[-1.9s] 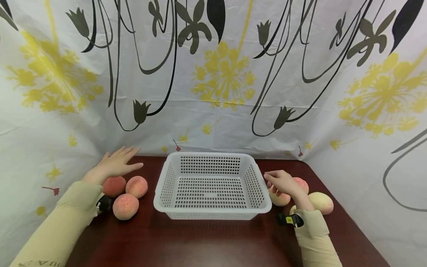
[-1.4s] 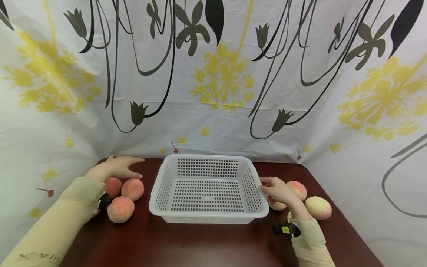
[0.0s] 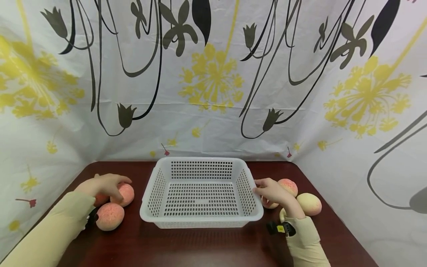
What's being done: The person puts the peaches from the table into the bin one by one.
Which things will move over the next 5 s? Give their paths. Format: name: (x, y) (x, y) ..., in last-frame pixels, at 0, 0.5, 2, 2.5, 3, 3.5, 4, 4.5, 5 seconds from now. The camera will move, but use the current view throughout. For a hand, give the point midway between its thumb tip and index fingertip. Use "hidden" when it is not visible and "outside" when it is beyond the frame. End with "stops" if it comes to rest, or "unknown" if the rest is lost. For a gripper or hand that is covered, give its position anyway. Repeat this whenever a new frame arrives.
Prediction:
pink and cream peach: (123, 194) (123, 194) (115, 165) (128, 151) (156, 155) (187, 163) (212, 171) (226, 180) (230, 181)
left hand: (129, 192) (128, 192) (123, 163) (136, 150) (163, 153) (193, 162) (217, 169) (232, 179) (236, 181)

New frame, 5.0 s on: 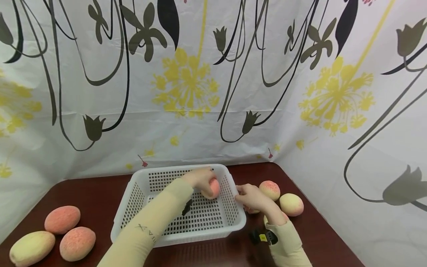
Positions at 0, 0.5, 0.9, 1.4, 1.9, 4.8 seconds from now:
reddish pink peach: (63, 220) (63, 220) (63, 220) (63, 220) (63, 220) (55, 214)
left hand: (218, 188) (218, 189) (220, 188) (222, 183) (153, 152) (64, 206)

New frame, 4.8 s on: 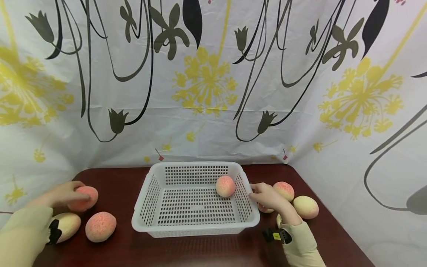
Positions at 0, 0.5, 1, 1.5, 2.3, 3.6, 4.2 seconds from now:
reddish pink peach: (84, 199) (87, 188) (101, 175) (126, 167) (182, 165) (205, 180) (208, 184)
left hand: (91, 192) (95, 183) (111, 170) (134, 164) (188, 163) (212, 178) (215, 180)

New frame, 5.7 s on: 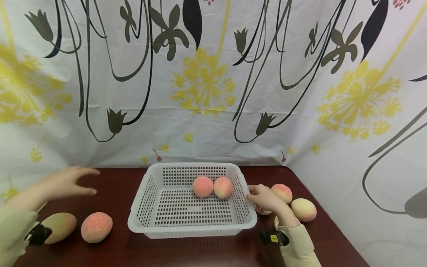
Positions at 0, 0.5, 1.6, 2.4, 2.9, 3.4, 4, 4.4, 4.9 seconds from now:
pale yellow peach: (57, 228) (57, 228) hidden (54, 213) (66, 194) (96, 173) (146, 165) (164, 167) (179, 175)
left hand: (104, 183) (81, 210) unknown

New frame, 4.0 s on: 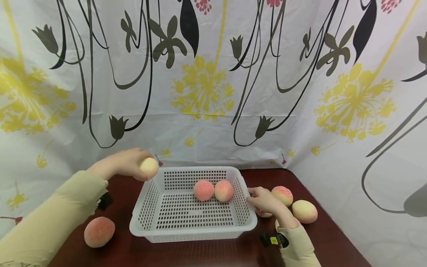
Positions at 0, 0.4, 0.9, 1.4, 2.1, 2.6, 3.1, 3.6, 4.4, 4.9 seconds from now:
pale yellow peach: (147, 168) (165, 170) (179, 178) (182, 183) (185, 188) stops
left hand: (155, 171) (174, 167) (187, 178) (190, 183) (191, 187) stops

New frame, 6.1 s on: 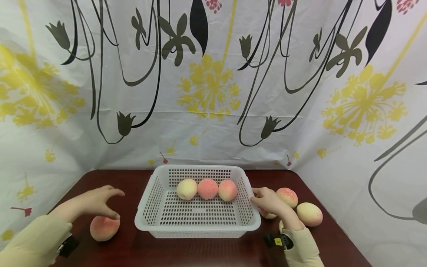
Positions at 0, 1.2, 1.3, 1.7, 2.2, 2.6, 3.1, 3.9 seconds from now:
speckled pink peach: (105, 226) (106, 226) (106, 226) (103, 226) (95, 212) (100, 198) (127, 182) (167, 182)
left hand: (125, 207) (115, 226) (115, 226) (112, 225) (105, 211) (110, 198) (135, 183) (175, 182)

